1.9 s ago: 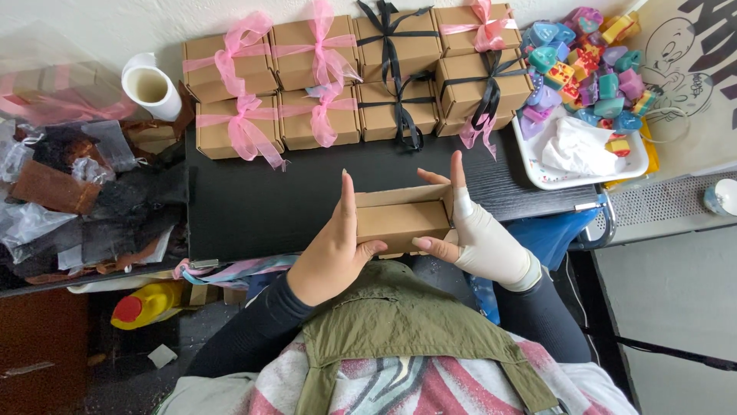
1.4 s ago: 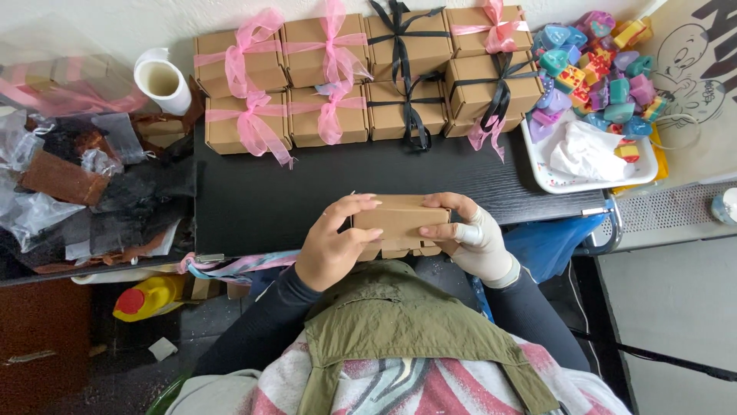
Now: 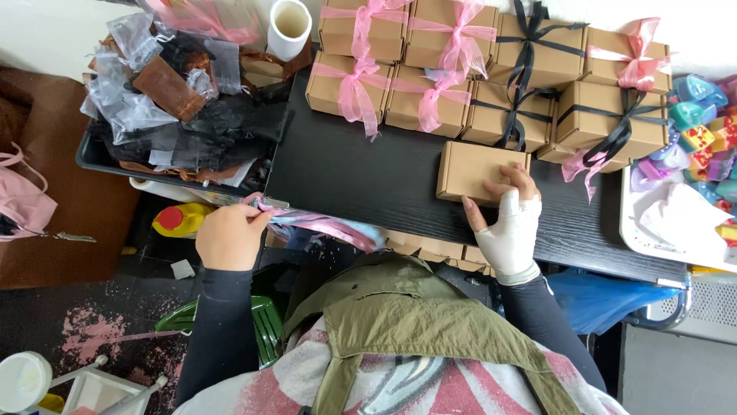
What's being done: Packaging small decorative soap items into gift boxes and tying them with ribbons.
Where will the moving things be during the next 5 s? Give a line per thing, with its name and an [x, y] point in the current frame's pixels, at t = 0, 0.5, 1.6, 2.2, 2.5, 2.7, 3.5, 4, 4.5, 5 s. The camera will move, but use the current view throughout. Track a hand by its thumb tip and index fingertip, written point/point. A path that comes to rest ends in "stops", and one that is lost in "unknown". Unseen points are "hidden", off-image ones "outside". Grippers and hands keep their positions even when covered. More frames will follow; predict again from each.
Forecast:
small brown cardboard gift box: [481, 174] [483, 172] [502, 176] [502, 176] [502, 176] [502, 176] [502, 176] [493, 187] [469, 187] [470, 228]
black ribbon: hidden hidden [450, 234] [520, 252] [503, 246] [499, 228] [429, 236] [417, 236] [351, 227] [437, 228]
left hand: [270, 212]/[260, 213] [266, 188]/[259, 191] [439, 241]/[434, 232] [375, 226]/[381, 228] [376, 215]/[375, 206] [365, 189]/[363, 188] [360, 228]/[367, 237] [395, 230]/[405, 221] [465, 226]/[452, 217] [448, 208]/[464, 186]
right hand: [465, 201]/[489, 185] [467, 200]/[490, 185] [461, 259]/[454, 260] [646, 260]/[634, 278] [626, 261]/[620, 263] [627, 268]/[636, 267] [586, 234]/[600, 219] [479, 219]/[515, 155] [444, 232]/[518, 176] [528, 220]/[472, 204]

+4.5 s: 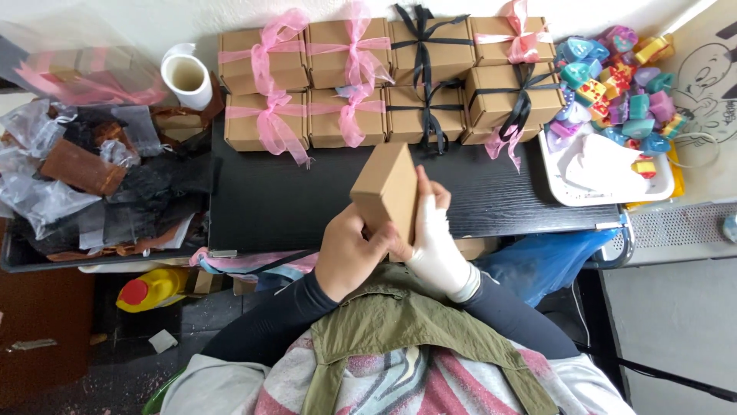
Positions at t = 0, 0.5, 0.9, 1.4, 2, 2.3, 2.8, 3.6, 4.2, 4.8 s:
small brown cardboard gift box: [386, 193] [398, 230] [381, 229] [383, 221] [383, 198] [388, 220] [392, 220] [384, 217] [405, 219] [415, 213]
black ribbon: [288, 261] [372, 237] [433, 220] [439, 213] [457, 235] [480, 211] [486, 210] [422, 217] [413, 237] [408, 221]
left hand: [393, 229]/[386, 222] [374, 216]/[388, 190] [367, 212]/[372, 191] [377, 210]/[338, 179] [470, 295]/[491, 202] [444, 264]/[456, 180] [418, 269]/[443, 200] [435, 221]/[430, 167] [417, 201]/[406, 149] [393, 216]/[397, 168]
right hand: [380, 239]/[432, 168] [448, 207]/[401, 204] [452, 200]/[457, 225] [471, 207]/[480, 220] [426, 242]/[419, 217] [501, 180]/[475, 181] [550, 179]/[523, 179] [372, 278]/[348, 226] [421, 187]/[427, 163] [430, 202]/[445, 200]

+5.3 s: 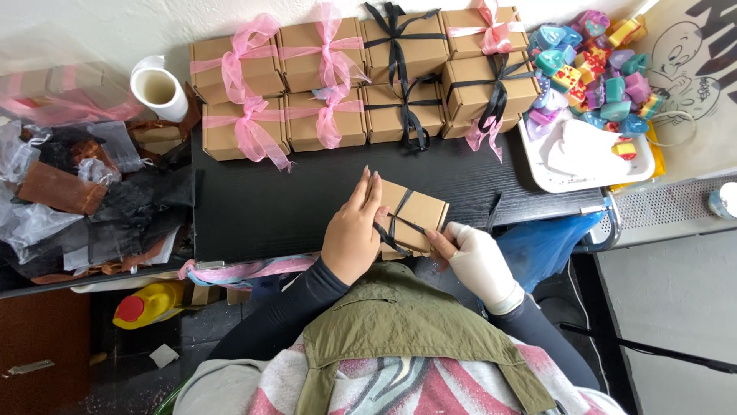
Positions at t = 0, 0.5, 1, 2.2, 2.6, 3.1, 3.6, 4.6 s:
small brown cardboard gift box: [407, 217] [423, 220] [459, 191] [384, 202] [386, 204] [385, 202] [386, 206] [398, 208]
black ribbon: [397, 220] [417, 224] [435, 187] [382, 207] [382, 204] [384, 203] [381, 200] [394, 204]
left hand: [380, 210]/[376, 174] [351, 209]/[353, 175] [389, 259]/[401, 260] [365, 204]/[341, 169] [369, 202]/[334, 165] [431, 253]/[422, 216] [265, 142]/[260, 121] [391, 209]/[381, 204]
right hand: [428, 234]/[437, 251] [466, 233]/[454, 241] [465, 224]/[435, 212] [421, 197]/[435, 212] [423, 179]/[415, 195] [432, 182]/[425, 203] [436, 179]/[419, 200] [454, 161]/[442, 182]

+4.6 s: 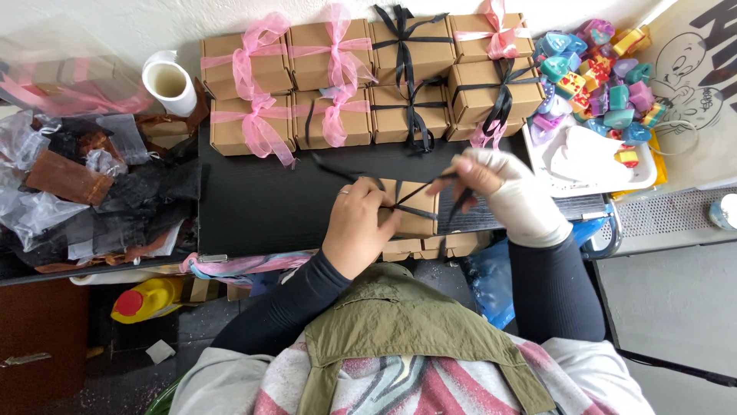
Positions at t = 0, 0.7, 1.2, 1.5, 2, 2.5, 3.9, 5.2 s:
black ribbon: [398, 204] [407, 195] [405, 187] [406, 197] [415, 209] [398, 205] [403, 207] [403, 210]
left hand: [395, 209]/[385, 204] [406, 200]/[396, 204] [406, 197]/[393, 202] [405, 195]/[393, 199] [400, 191]/[391, 193] [392, 220]/[395, 177] [357, 227]/[357, 241] [395, 213]/[382, 200]
right hand: [460, 162]/[447, 183] [419, 221]/[435, 218] [410, 214]/[412, 201] [420, 209]/[420, 200] [594, 254]/[562, 277] [439, 241]/[448, 244] [444, 221]/[409, 203] [431, 207]/[423, 193]

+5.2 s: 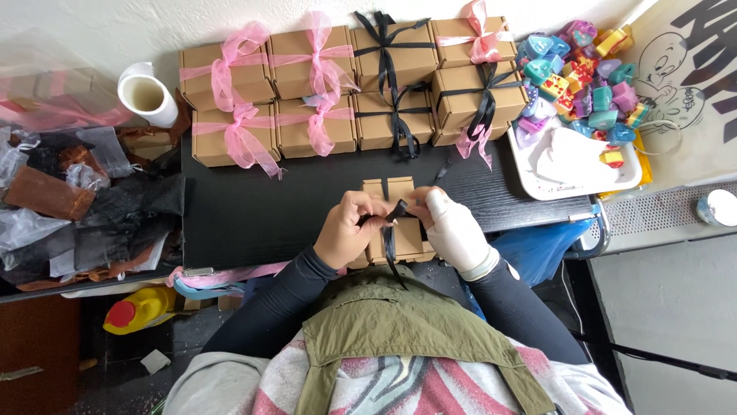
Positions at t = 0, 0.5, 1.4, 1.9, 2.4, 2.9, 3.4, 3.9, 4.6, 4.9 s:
small brown cardboard gift box: [391, 220] [390, 227] [390, 227] [384, 226] [391, 234] [391, 236] [398, 223] [407, 221] [408, 209] [391, 121]
black ribbon: [393, 216] [395, 227] [392, 230] [389, 226] [393, 233] [392, 226] [396, 222] [406, 220] [396, 210] [383, 128]
left hand: [385, 219]/[372, 206] [389, 222]/[388, 203] [391, 227]/[398, 201] [384, 216]/[395, 212] [385, 221]/[396, 220] [391, 225]/[383, 199] [344, 226]/[336, 218] [362, 241]/[361, 233] [312, 234]/[310, 230] [313, 238]/[311, 236]
right hand: [421, 212]/[412, 198] [434, 218]/[422, 195] [431, 197]/[430, 184] [392, 259]/[405, 245] [401, 222]/[405, 216] [407, 227]/[411, 224] [454, 216]/[456, 227] [457, 194]/[464, 185] [411, 240]/[405, 175] [401, 159]/[385, 89]

